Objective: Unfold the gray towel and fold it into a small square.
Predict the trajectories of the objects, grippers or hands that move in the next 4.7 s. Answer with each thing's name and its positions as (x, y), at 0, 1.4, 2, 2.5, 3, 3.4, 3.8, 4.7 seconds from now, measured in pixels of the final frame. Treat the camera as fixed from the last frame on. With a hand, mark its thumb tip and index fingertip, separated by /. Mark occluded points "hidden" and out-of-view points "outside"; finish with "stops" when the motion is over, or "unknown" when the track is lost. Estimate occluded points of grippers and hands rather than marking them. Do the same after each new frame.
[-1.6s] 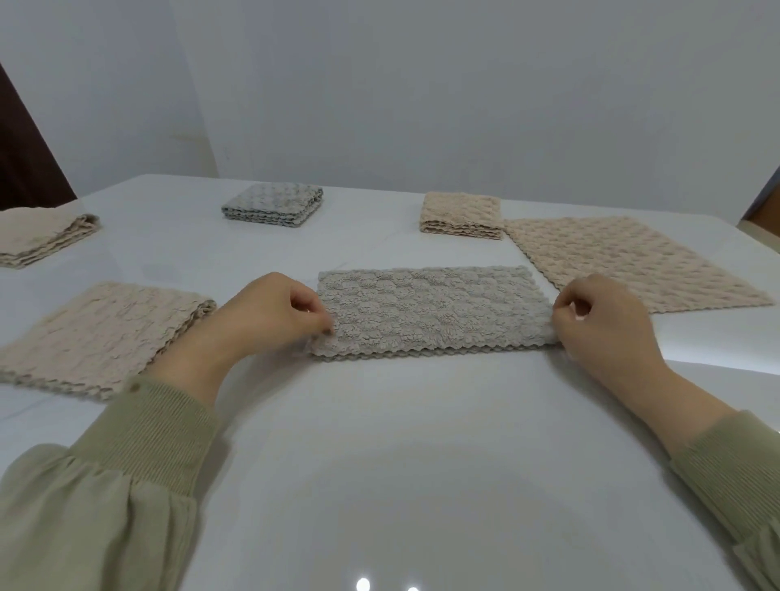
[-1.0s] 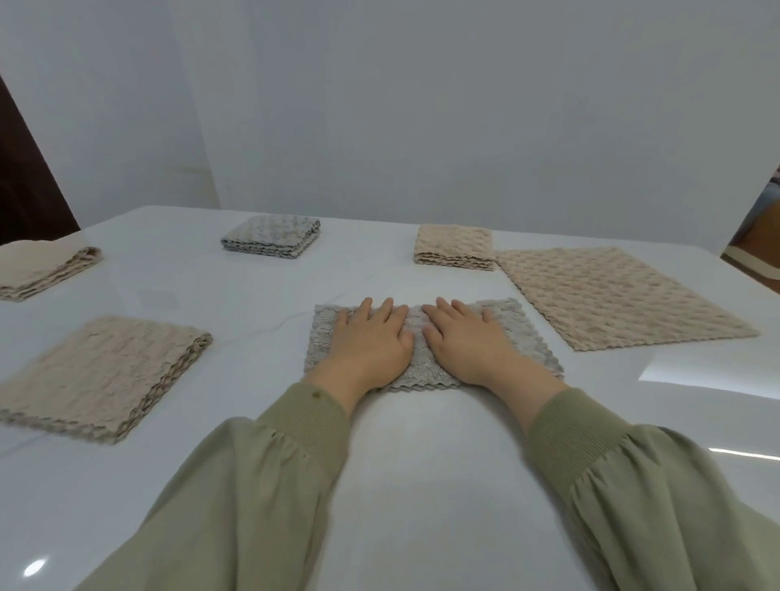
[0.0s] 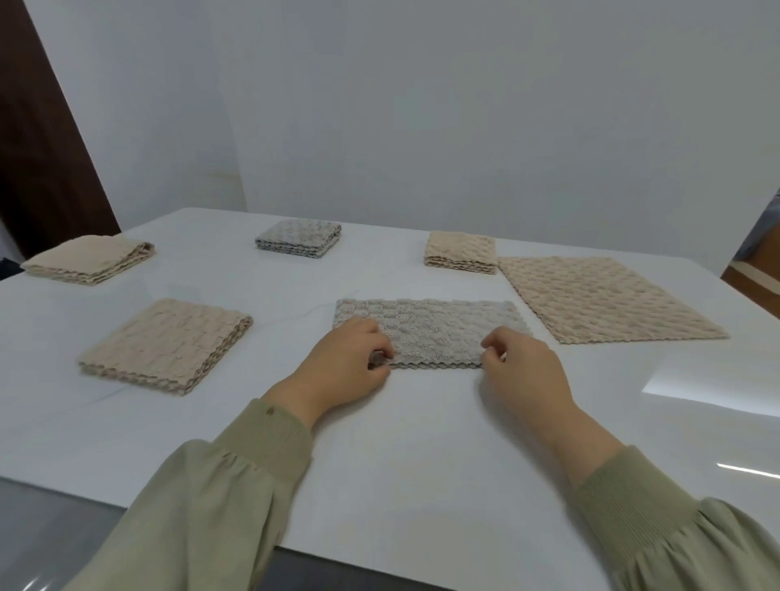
gray textured towel: (431, 333) (444, 362) (442, 371) (442, 370) (441, 363) (436, 353) (437, 349) (442, 344)
left hand: (390, 361)/(393, 355) (422, 326)/(421, 311) (391, 281)/(382, 288) (403, 289)/(391, 293) (403, 289)/(396, 275) (390, 276)/(398, 270) (383, 297)/(397, 289) (397, 336)/(395, 327)
right hand: (495, 344)/(485, 344) (481, 335)/(471, 321) (472, 287)/(473, 282) (465, 294)/(468, 294) (468, 289)/(464, 279) (479, 282)/(470, 273) (485, 304)/(472, 288) (484, 325)/(479, 327)

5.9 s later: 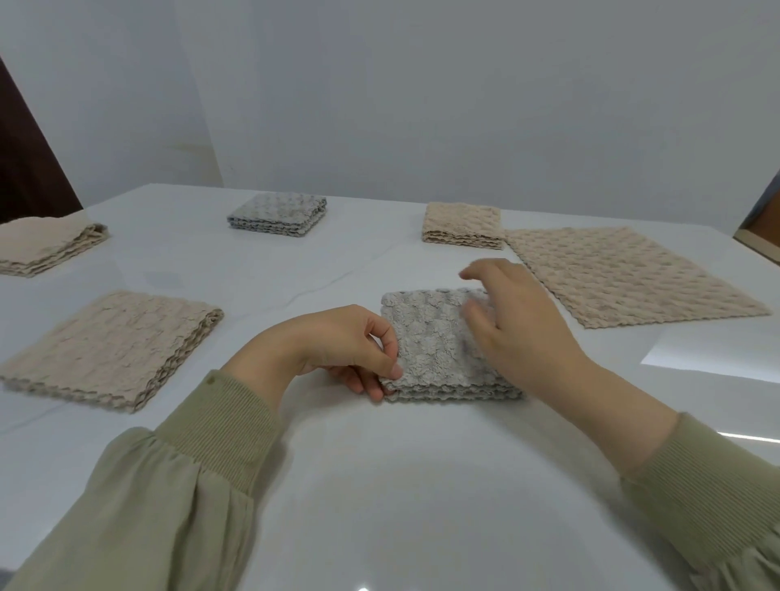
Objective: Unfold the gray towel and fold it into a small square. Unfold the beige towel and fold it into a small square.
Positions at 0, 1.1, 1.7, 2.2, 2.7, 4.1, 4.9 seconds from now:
gray textured towel: (446, 345) (440, 348) (443, 344) (449, 351) (474, 379) (497, 416) (497, 416)
beige textured towel: (622, 275) (622, 275) (622, 275) (622, 275) (622, 275) (656, 275) (464, 289)
left hand: (401, 376)/(391, 362) (405, 292)/(397, 290) (402, 273)/(415, 261) (423, 306)/(417, 288) (440, 328)/(444, 308) (430, 298)/(423, 276) (392, 245)/(403, 250)
right hand: (470, 295)/(461, 270) (420, 328)/(427, 293) (473, 288)/(464, 263) (476, 305)/(465, 297) (496, 321)/(491, 333) (623, 241)/(627, 256) (489, 306)/(498, 288)

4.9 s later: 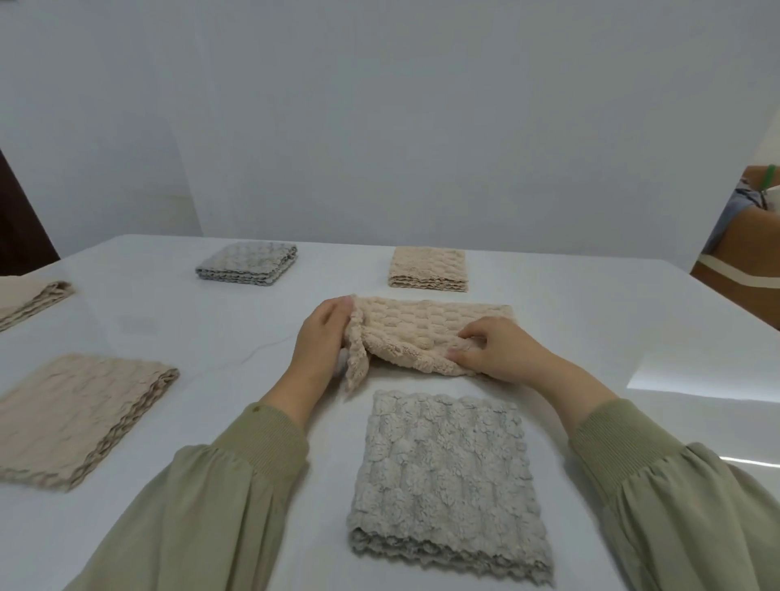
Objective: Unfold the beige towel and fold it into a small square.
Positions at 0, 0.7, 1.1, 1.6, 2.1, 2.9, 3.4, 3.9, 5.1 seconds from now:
beige textured towel: (424, 334) (420, 340) (421, 343) (417, 348) (405, 291) (368, 300) (370, 307) (373, 335) (377, 339)
left hand: (347, 297)/(360, 300) (362, 331)/(367, 287) (362, 314)/(374, 333) (355, 344)/(367, 309) (341, 247)/(324, 214) (258, 157)/(256, 160) (247, 219)/(264, 231) (276, 318)/(289, 316) (272, 353)/(281, 346)
right hand: (445, 353)/(457, 333) (462, 338)/(477, 315) (467, 335)/(492, 331) (487, 339)/(476, 331) (476, 250)/(470, 199) (459, 150)/(461, 166) (459, 207)/(458, 220) (457, 291)/(444, 297) (475, 328)/(464, 325)

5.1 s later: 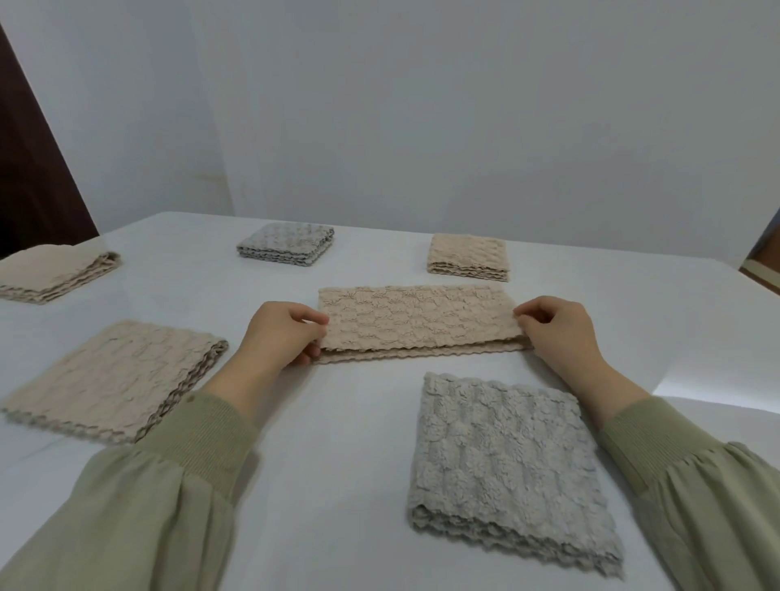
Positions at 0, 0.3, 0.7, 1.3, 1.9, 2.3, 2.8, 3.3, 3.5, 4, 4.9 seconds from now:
beige textured towel: (422, 322) (419, 322) (419, 323) (419, 323) (419, 323) (424, 320) (421, 327) (427, 324) (427, 323) (427, 328) (436, 266)
left hand: (318, 330)/(328, 323) (321, 342)/(329, 333) (320, 345)/(331, 338) (318, 350)/(331, 341) (334, 341)/(333, 343) (396, 294)/(396, 276) (405, 321)/(392, 291) (363, 314)/(358, 289) (395, 292)/(395, 272) (452, 318)/(437, 287) (430, 202)/(432, 215)
right hand: (523, 316)/(511, 313) (522, 328)/(513, 328) (523, 330)/(513, 332) (522, 329)/(516, 331) (526, 326)/(518, 325) (455, 295)/(446, 285) (447, 310)/(445, 289) (496, 297)/(500, 286) (500, 287)/(501, 277) (472, 293)/(479, 282) (462, 217)/(473, 206)

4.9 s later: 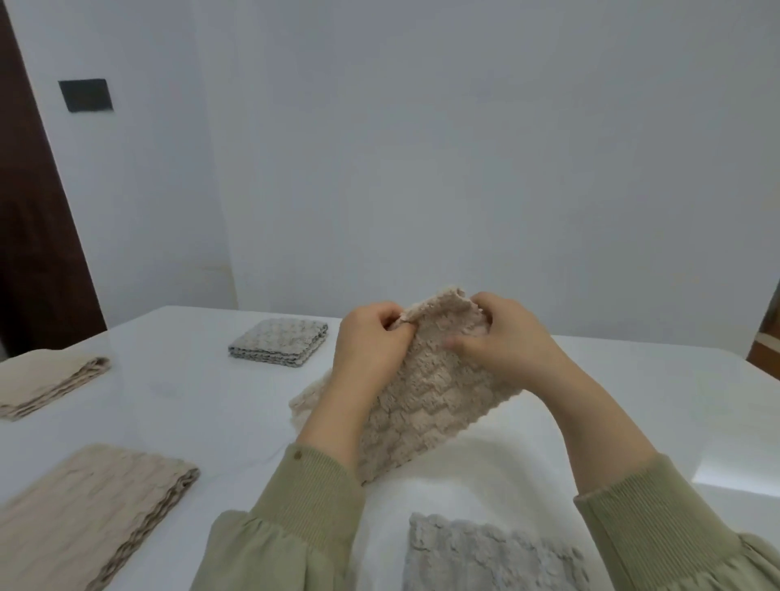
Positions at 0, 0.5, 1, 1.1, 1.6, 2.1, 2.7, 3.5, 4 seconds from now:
beige textured towel: (420, 388) (410, 365) (436, 335) (444, 350) (423, 390) (427, 422) (424, 427) stops
left hand: (412, 320)/(415, 333) (389, 307)/(392, 308) (395, 267)/(393, 264) (394, 277)/(392, 275) (368, 323)/(385, 323) (371, 404)/(384, 380) (366, 435)/(381, 416) (368, 421)/(373, 405) (378, 379)/(366, 367)
right hand: (445, 336)/(456, 325) (477, 319)/(469, 316) (506, 252)/(504, 240) (503, 259)/(495, 249) (482, 325)/(463, 316) (459, 416)/(453, 411) (467, 433)/(462, 430) (396, 423)/(401, 388) (400, 427)/(403, 385)

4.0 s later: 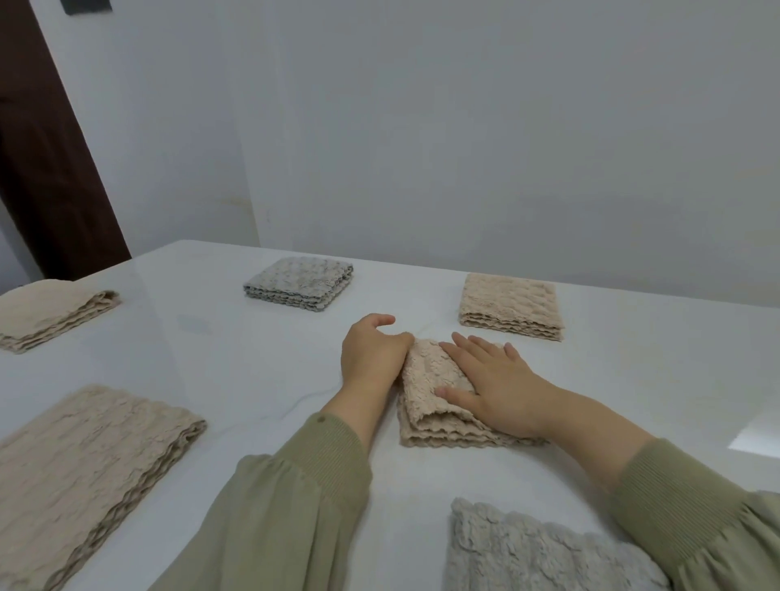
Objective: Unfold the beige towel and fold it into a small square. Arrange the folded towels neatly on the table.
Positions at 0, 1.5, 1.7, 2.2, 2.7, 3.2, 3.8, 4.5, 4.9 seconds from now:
beige textured towel: (461, 392) (451, 394) (453, 392) (460, 391) (464, 387) (540, 353) outside outside outside
left hand: (410, 330)/(395, 315) (437, 386)/(424, 340) (433, 369)/(411, 329) (418, 352)/(388, 343) (429, 350)/(411, 339) (505, 307)/(504, 324) outside outside outside
right hand: (436, 387)/(439, 338) (464, 386)/(466, 345) (466, 385)/(468, 344) (491, 347)/(499, 352) (479, 370)/(500, 354) (568, 325)/(559, 329) outside outside outside

